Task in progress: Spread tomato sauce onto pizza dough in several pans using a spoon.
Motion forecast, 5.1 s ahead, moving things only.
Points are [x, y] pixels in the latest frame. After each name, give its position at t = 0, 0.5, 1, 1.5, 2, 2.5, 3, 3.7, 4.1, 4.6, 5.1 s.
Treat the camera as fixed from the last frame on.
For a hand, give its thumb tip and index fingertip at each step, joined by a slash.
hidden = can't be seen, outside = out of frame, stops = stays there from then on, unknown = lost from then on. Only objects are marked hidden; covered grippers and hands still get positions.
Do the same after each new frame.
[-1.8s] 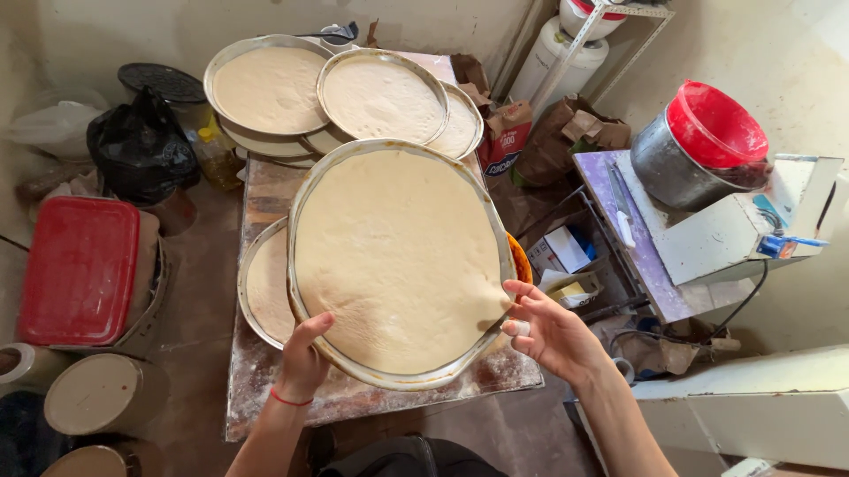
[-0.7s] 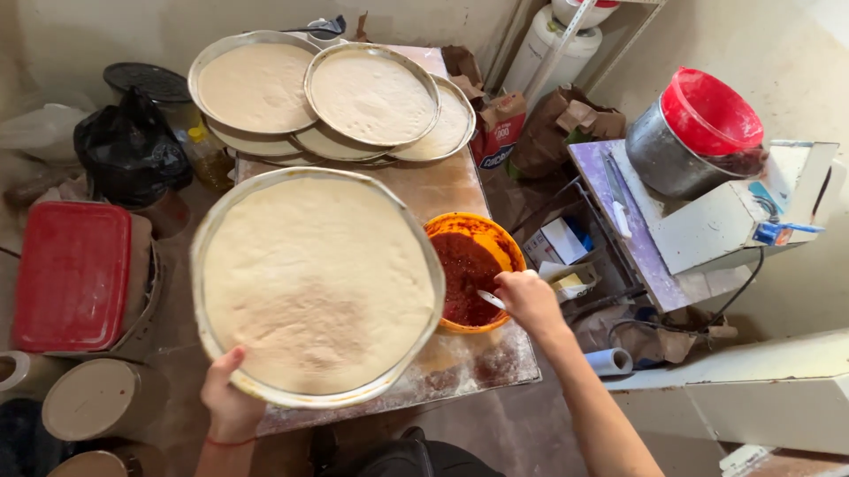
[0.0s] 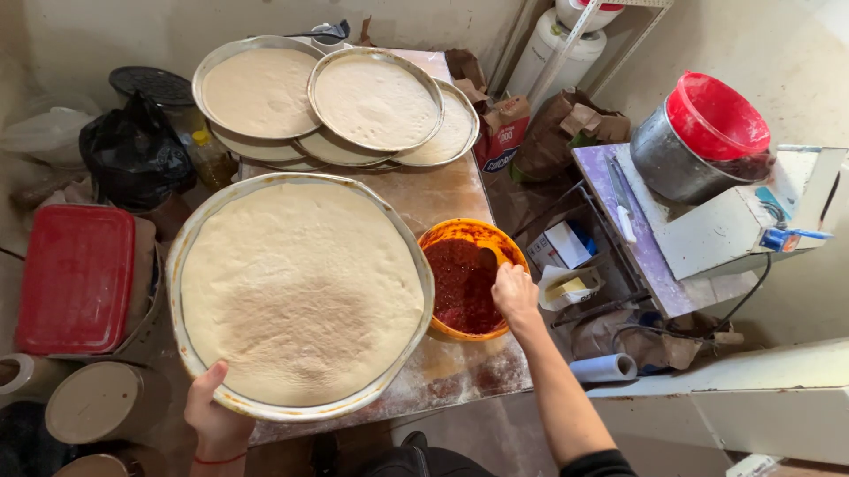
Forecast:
dented round metal pan of pizza dough: [300, 295] [319, 296] [412, 296] [451, 310] [454, 305] [458, 306] [462, 287] [475, 279] [481, 284] [465, 277] [307, 248]
metal spoon: [500, 261] [482, 268] [469, 272] [451, 271] [429, 266] [479, 220] [473, 296] [442, 243] [439, 306] [441, 330] [523, 263]
left hand: [220, 363]/[228, 322] [235, 360]/[246, 324] [327, 328]/[345, 309] [350, 332]/[382, 316] [337, 308]/[389, 294] [343, 298]/[398, 284] [335, 261]/[392, 253] [344, 234]/[403, 230] [355, 232]/[413, 229] [340, 227]/[393, 222] [166, 286]/[226, 231]
right hand: [504, 280]/[507, 274] [507, 293]/[493, 277] [507, 288]/[488, 273] [497, 269]/[480, 259] [471, 267]/[456, 253] [495, 234]/[493, 220] [502, 310]/[479, 301] [488, 244]/[470, 231] [474, 308]/[458, 304] [474, 315]/[450, 310] [547, 269]/[526, 264]

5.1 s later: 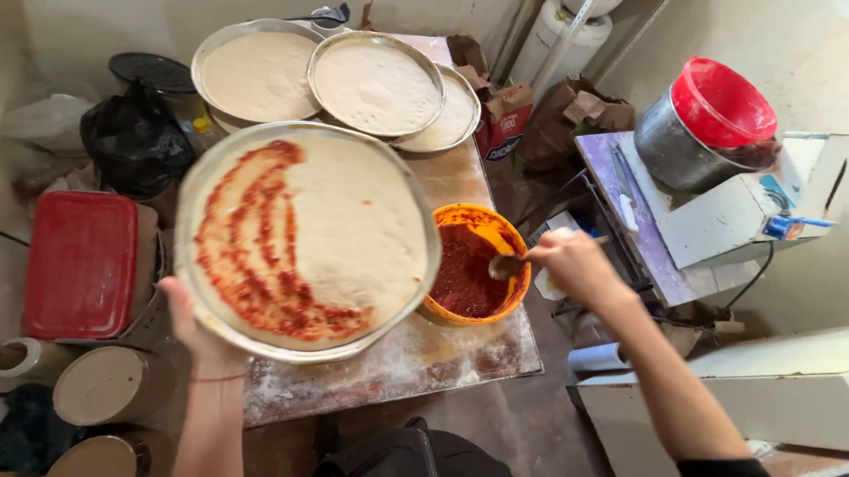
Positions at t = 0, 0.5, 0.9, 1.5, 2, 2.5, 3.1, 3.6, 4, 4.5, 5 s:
dented round metal pan of pizza dough: [308, 241] [297, 242] [327, 244] [391, 291] [405, 327] [397, 314] [381, 282] [355, 247] [347, 240] [356, 250] [362, 266]
metal spoon: [524, 258] [470, 303] [506, 276] [495, 212] [470, 207] [484, 212] [472, 220] [472, 273] [460, 274] [414, 311] [455, 285]
left hand: [165, 279]/[226, 224] [147, 297]/[196, 237] [198, 294]/[241, 245] [233, 296]/[301, 256] [249, 308]/[326, 282] [238, 308]/[312, 281] [224, 299]/[304, 260] [226, 306]/[274, 259] [222, 303]/[267, 257] [234, 303]/[283, 261] [217, 302]/[281, 258]
right hand: [548, 264]/[526, 259] [496, 304]/[477, 301] [530, 283]/[518, 273] [564, 237]/[539, 212] [494, 206]/[482, 195] [520, 214]/[500, 203] [508, 232]/[488, 211] [502, 291]/[484, 275] [485, 296]/[466, 283] [447, 318]/[425, 299] [492, 284]/[464, 273]

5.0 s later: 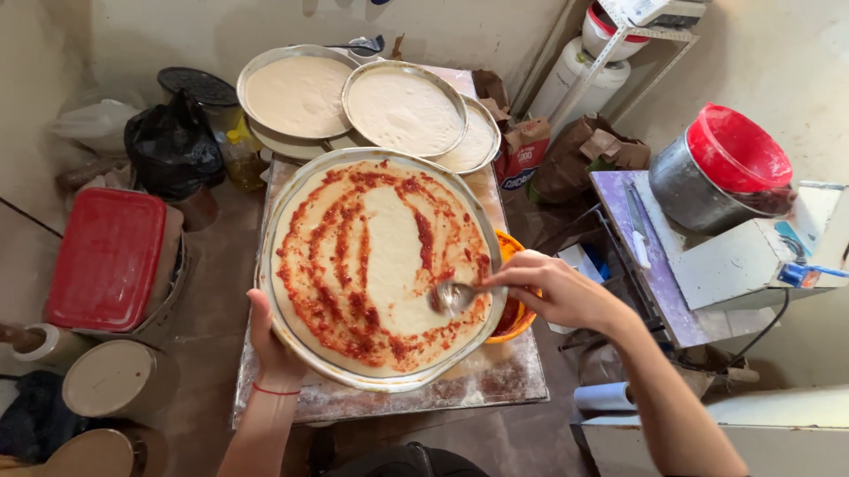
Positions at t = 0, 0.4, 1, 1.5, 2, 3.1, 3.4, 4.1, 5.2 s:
dented round metal pan of pizza dough: [383, 268] [399, 284] [391, 278] [398, 285] [397, 282] [379, 278] [315, 258] [372, 264] [383, 286]
metal spoon: [472, 290] [451, 216] [456, 305] [436, 292] [443, 300] [469, 287] [510, 283] [484, 283] [398, 314]
left hand: [247, 293]/[306, 257] [256, 294]/[320, 261] [251, 289]/[324, 258] [264, 288]/[326, 262] [259, 287]/[327, 256] [243, 284]/[312, 253] [183, 298]/[229, 249] [240, 286]/[301, 248] [240, 304]/[306, 268]
right hand: [508, 290]/[482, 278] [491, 236]/[463, 216] [497, 301]/[467, 296] [485, 299]/[455, 285] [489, 319]/[469, 304] [513, 301]/[482, 287] [529, 290]/[515, 284] [521, 293]/[503, 276] [439, 310]/[409, 299]

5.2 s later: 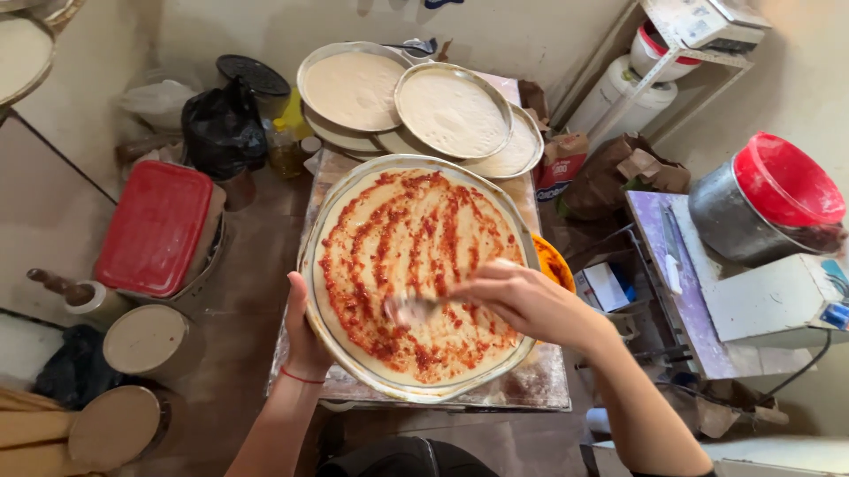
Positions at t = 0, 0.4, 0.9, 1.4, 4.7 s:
dented round metal pan of pizza dough: [419, 277] [414, 291] [324, 288] [201, 304] outside
metal spoon: [432, 305] [364, 267] [413, 233] [311, 239] hidden
left hand: [288, 274]/[349, 250] [284, 293]/[346, 266] [188, 347]/[252, 289] [78, 417]/[118, 353] outside
right hand: [473, 307]/[445, 292] [419, 267]/[376, 259] [448, 245]/[433, 229] [360, 244]/[331, 233] unknown

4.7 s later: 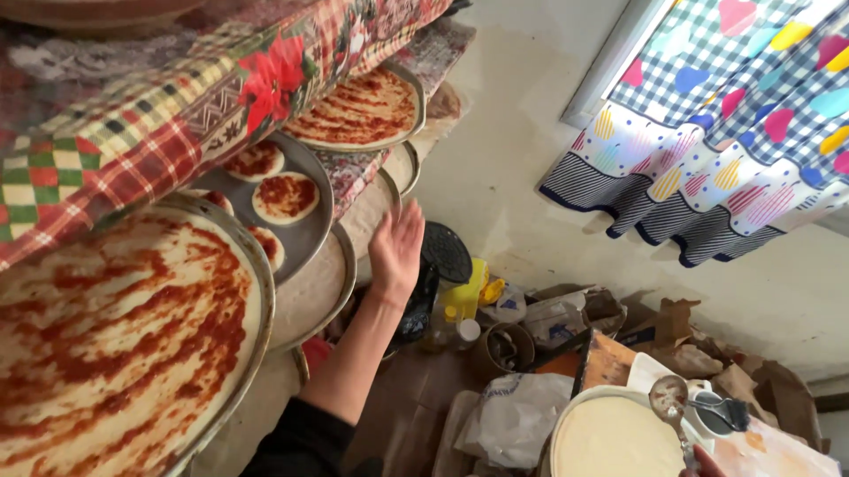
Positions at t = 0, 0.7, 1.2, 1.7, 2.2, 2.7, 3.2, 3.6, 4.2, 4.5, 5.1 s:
stained deep round metal pan of pizza dough: [305, 289] [304, 294] [465, 402] outside outside outside outside outside outside outside outside
left hand: [379, 215]/[393, 205] [345, 308]/[343, 300] outside/[499, 468] outside outside outside outside outside outside outside outside

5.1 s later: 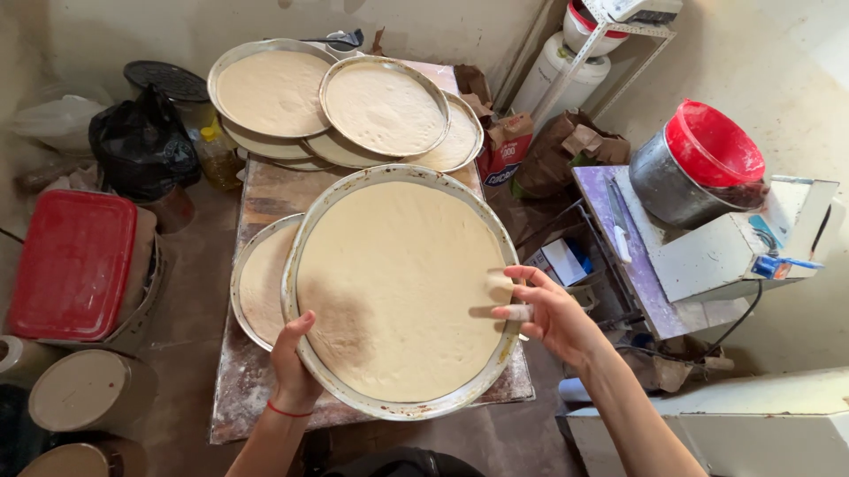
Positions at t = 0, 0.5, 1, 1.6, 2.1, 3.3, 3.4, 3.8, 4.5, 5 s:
metal spoon: [521, 338] [521, 338] [496, 290] [489, 278] [496, 283] [476, 248] [459, 254] [436, 272] [488, 345] [495, 322]
stained deep round metal pan of pizza dough: [401, 291] [377, 288] [281, 266] [301, 277] [325, 285] [456, 323] [459, 322] [472, 320] [472, 301] [476, 295]
left hand: [306, 316]/[330, 298] [282, 316]/[301, 295] [147, 326]/[192, 273] [166, 325]/[211, 278] [205, 313]/[252, 280] [332, 301]/[394, 287] [336, 298]/[397, 286] [343, 276]/[406, 271] [349, 218]/[410, 225] [361, 193]/[418, 210]
right hand: [522, 285]/[508, 271] [530, 292]/[532, 268] [507, 305]/[510, 305] [499, 286]/[496, 281] [513, 304]/[501, 289] [498, 259]/[487, 240] [487, 267]/[478, 248] [465, 288]/[450, 276] [512, 327]/[488, 317] [524, 309]/[499, 302]

